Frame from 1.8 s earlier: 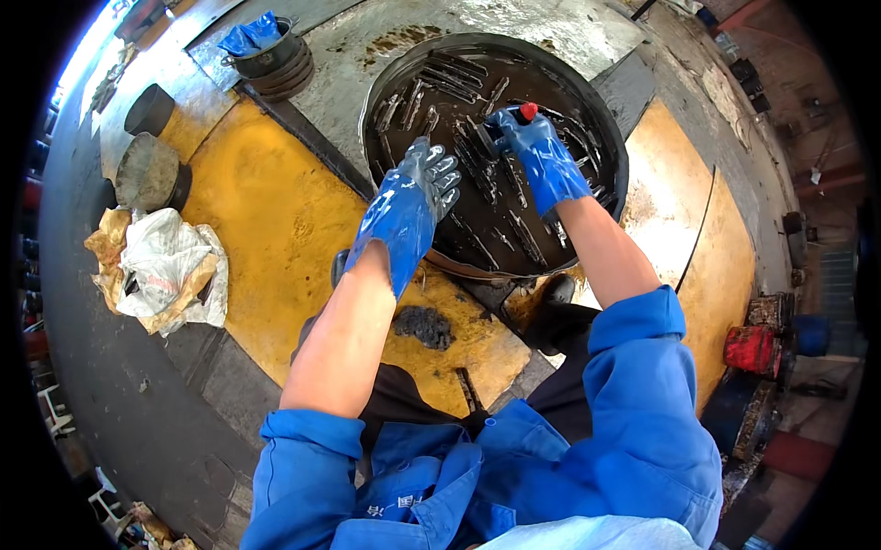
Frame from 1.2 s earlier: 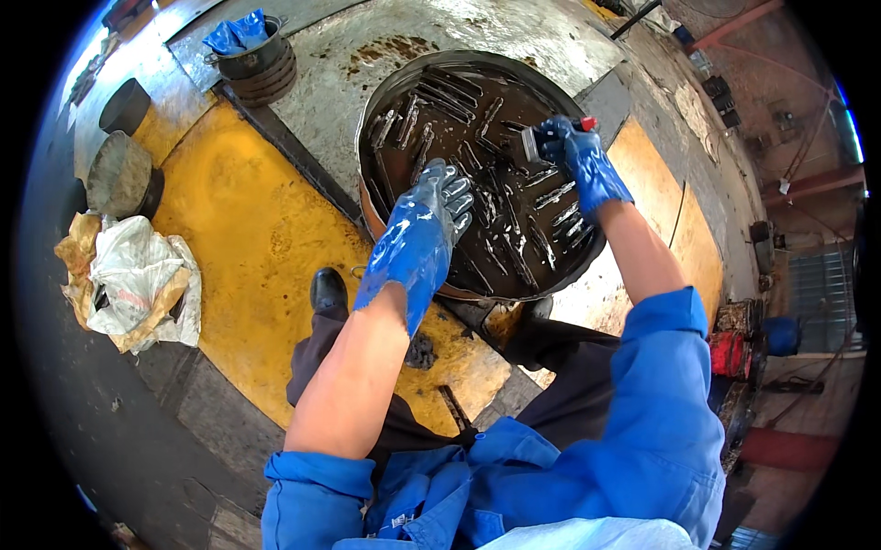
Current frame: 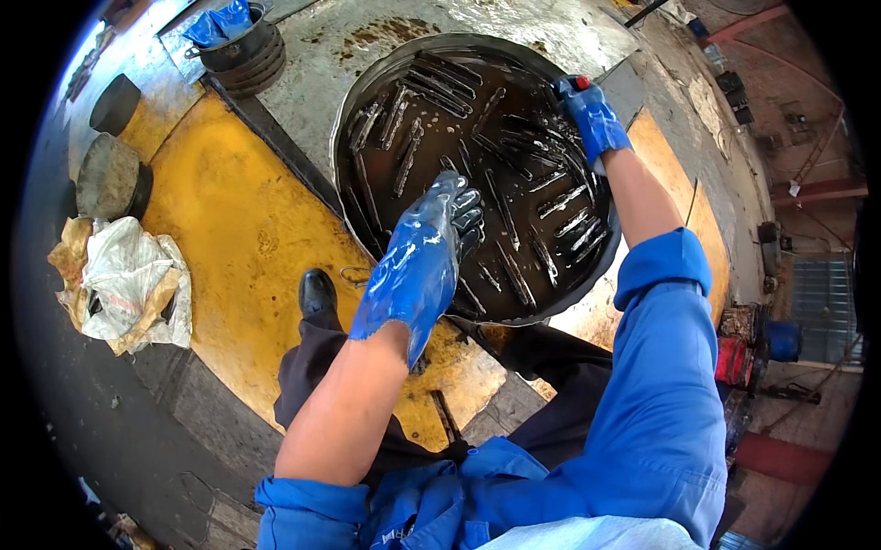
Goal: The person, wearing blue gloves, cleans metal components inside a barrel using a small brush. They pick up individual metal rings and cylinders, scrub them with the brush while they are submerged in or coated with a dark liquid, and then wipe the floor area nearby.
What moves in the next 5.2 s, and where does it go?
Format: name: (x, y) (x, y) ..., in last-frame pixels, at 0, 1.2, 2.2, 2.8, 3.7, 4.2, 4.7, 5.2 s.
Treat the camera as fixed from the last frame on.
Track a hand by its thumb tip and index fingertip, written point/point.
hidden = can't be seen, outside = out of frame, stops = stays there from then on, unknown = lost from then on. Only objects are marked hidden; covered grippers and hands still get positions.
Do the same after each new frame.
small paintbrush with red-tipped handle: (564, 91) (451, 40) (415, 110) (392, 90) (407, 117) (430, 98) (492, 196) (594, 178)
left hand: (428, 198)/(449, 200) (451, 185)/(463, 186) (447, 172)/(466, 179) (436, 172)/(453, 181) (438, 181)/(445, 177) (420, 175)/(422, 171) (395, 177)/(401, 167) (405, 184)/(409, 179)
right hand: (559, 81)/(561, 90) (445, 35)/(446, 35) (407, 106)/(407, 101) (385, 76)/(396, 104) (403, 87)/(399, 105) (440, 74)/(427, 95) (495, 177)/(484, 185) (603, 160)/(589, 171)

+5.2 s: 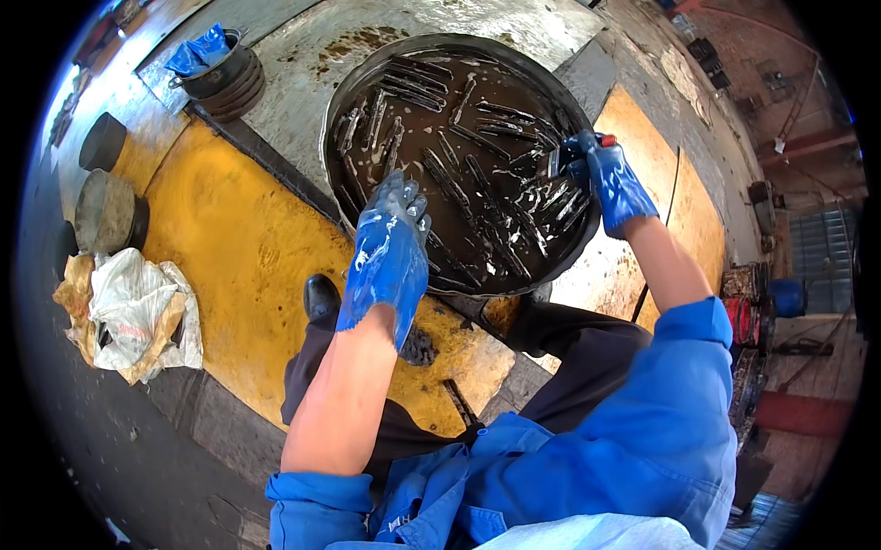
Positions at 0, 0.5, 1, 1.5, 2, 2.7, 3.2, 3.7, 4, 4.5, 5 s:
small paintbrush with red-tipped handle: (573, 154) (589, 113) (593, 133) (588, 113) (608, 170) (585, 219) (597, 221) (600, 197) (600, 192) (612, 193) (611, 189)
left hand: (397, 177)/(401, 175) (405, 180)/(409, 175) (410, 180)/(418, 175) (414, 179)/(420, 177) (408, 173)/(418, 171) (407, 184)/(415, 182) (414, 201)/(418, 191) (558, 194)/(548, 170) (560, 199)/(545, 177) (582, 197)/(578, 174) (563, 196)/(543, 166)
right hand: (579, 136)/(568, 149) (578, 102)/(577, 109) (591, 137)/(589, 137) (579, 105)/(578, 104) (605, 160)/(601, 161) (593, 200)/(583, 207) (605, 202)/(593, 206) (615, 181)/(604, 191) (612, 178)/(604, 183) (620, 185)/(608, 189) (619, 179)/(607, 180)

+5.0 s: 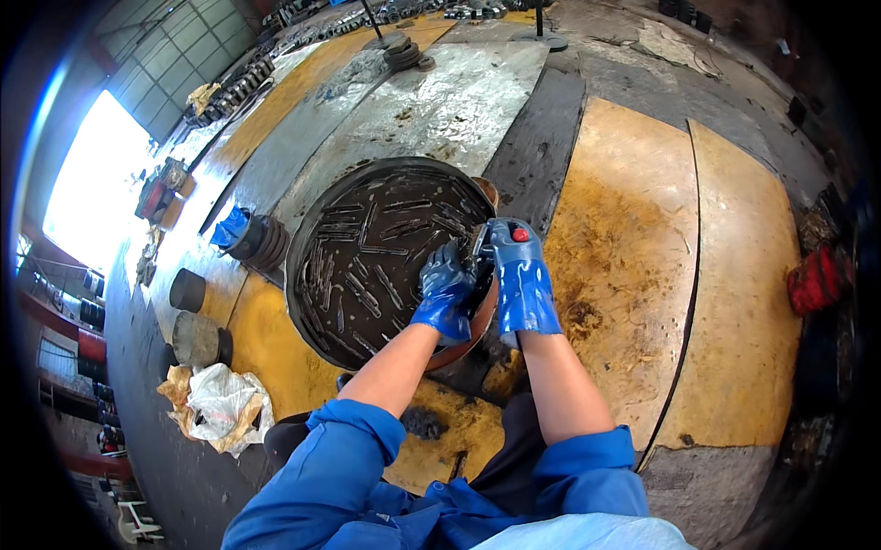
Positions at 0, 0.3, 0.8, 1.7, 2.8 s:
left hand: (476, 261)/(451, 243) (464, 256)/(447, 240) (475, 257)/(448, 234) (458, 249)/(449, 230) (424, 247)/(413, 233)

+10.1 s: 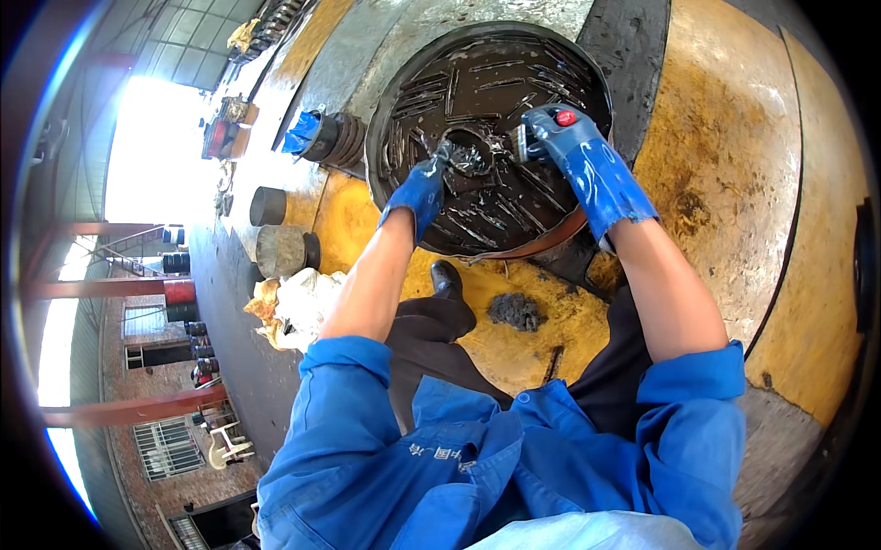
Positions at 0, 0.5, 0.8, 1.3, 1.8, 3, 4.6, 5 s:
small paintbrush with red-tipped handle: hidden (488, 148) (486, 162) (485, 163) (494, 165) (517, 155) (442, 146) (445, 144)
square metal housing with ring bore: (467, 155) (456, 155) (465, 165) (471, 164) (478, 161) hidden (422, 147) (420, 150)
left hand: (439, 153)/(451, 175) (461, 160)/(457, 153) (474, 173)/(466, 167) (479, 168)/(469, 163) (481, 161)/(479, 162) (495, 184)/(471, 172) (417, 148)/(409, 141) (415, 146)/(408, 135)

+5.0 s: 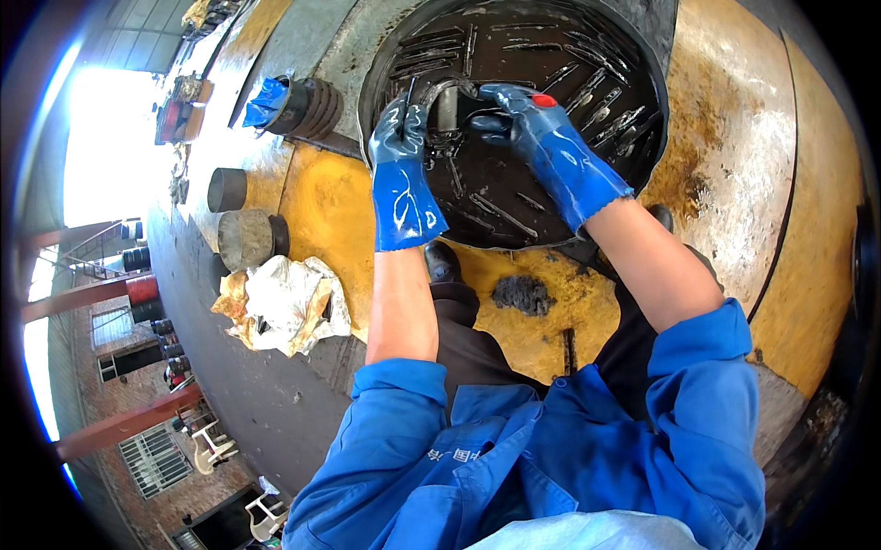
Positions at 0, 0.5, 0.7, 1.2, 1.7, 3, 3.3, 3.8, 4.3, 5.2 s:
small paintbrush with red-tipped handle: (476, 107) (475, 125) (508, 118) (502, 124) (527, 134) (536, 103) (556, 89) (580, 81) (579, 75) (590, 70)
square metal housing with ring bore: (443, 113) (448, 114) (458, 107) (480, 119) (516, 123) (443, 79) (441, 79) (446, 78) (446, 78) (464, 38)
left hand: (433, 107)/(420, 94) (439, 105)/(424, 90) (445, 104)/(429, 87) (482, 116)/(474, 102) (514, 131)/(500, 108) (407, 87)/(423, 83) (420, 96)/(434, 112) (545, 216)/(553, 174) (542, 214)/(549, 167) (436, 55)/(420, 46)
right hand: (494, 92)/(483, 89) (485, 123)/(479, 114) (513, 123)/(509, 112) (506, 134)/(498, 120) (525, 142)/(519, 131) (556, 86)/(546, 83) (577, 74)/(568, 72) (581, 71)/(578, 66) (584, 66)/(580, 62) (583, 57)/(582, 57)

